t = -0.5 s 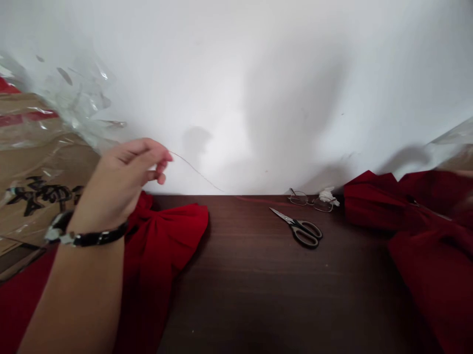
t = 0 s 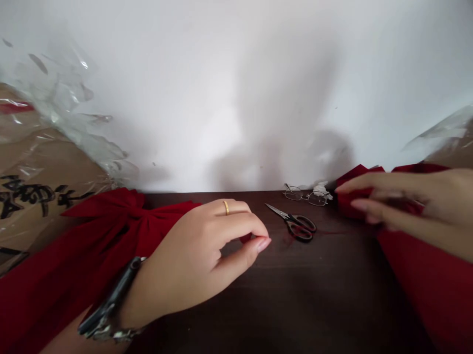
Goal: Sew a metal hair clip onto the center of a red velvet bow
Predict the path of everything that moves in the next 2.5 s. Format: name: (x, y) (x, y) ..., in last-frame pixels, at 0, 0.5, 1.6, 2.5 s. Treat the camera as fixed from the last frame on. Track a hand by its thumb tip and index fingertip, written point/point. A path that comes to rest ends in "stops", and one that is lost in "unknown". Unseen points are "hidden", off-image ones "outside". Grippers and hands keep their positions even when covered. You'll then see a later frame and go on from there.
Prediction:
red thread: (294, 234) (290, 237) (287, 243) (291, 238)
left hand: (259, 235)/(262, 248) (247, 222)/(250, 239) (259, 248)/(275, 255) (273, 270)/(281, 277)

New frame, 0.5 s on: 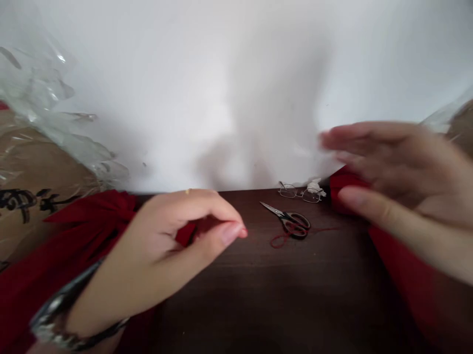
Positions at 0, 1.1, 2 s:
left hand: (238, 223)/(241, 241) (251, 250)/(268, 256) (266, 272)/(274, 278)

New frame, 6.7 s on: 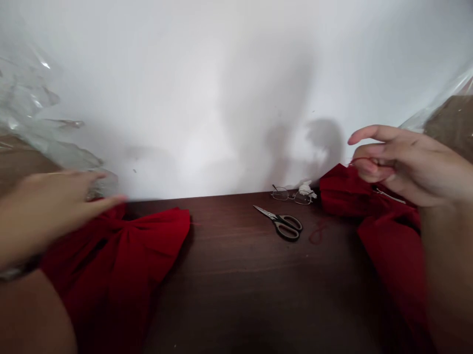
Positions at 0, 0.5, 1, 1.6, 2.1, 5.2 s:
red thread: (333, 197) (301, 209) (267, 254) (270, 233) (269, 222) (309, 247)
right hand: (359, 152)/(350, 145) (348, 193)/(351, 191) (276, 245)/(245, 210) (277, 228)/(276, 234) (287, 217)/(287, 221) (311, 168)/(308, 176)

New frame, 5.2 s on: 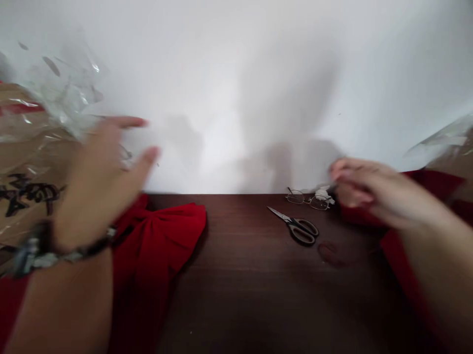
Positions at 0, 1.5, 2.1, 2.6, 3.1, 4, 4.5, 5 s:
black-handled scissors: (294, 225) (293, 192) (303, 221) (294, 215) (311, 225) (294, 219) (284, 216) (305, 182)
red thread: (331, 251) (272, 215) (256, 199) (259, 220) (257, 214) (258, 217) (256, 236) (278, 247)
left hand: (166, 155)/(151, 127) (241, 186)/(236, 199) (232, 176)/(234, 186) (229, 179)/(230, 184) (238, 185)/(242, 199) (244, 185)/(251, 195) (255, 198)/(256, 212) (255, 197)/(255, 211)
right hand: (337, 170)/(333, 178) (296, 202)/(290, 210) (319, 223)/(302, 249) (320, 201)/(295, 249) (350, 222)/(317, 257) unknown

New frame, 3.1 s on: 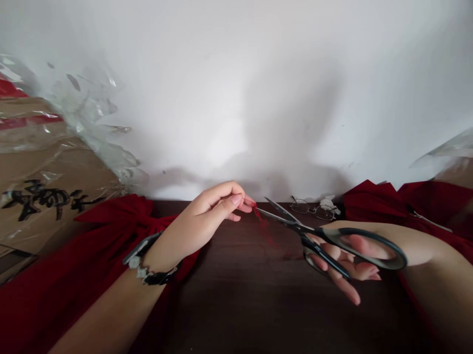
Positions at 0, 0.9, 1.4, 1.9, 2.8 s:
black-handled scissors: (318, 238) (301, 232) (291, 228) (311, 194) (290, 214)
red thread: (262, 225) (264, 229) (262, 248) (285, 261) (268, 239)
left hand: (244, 196)/(248, 210) (250, 196)/(257, 206) (261, 209)/(261, 223) (260, 207)/(260, 222) (263, 205)/(265, 221)

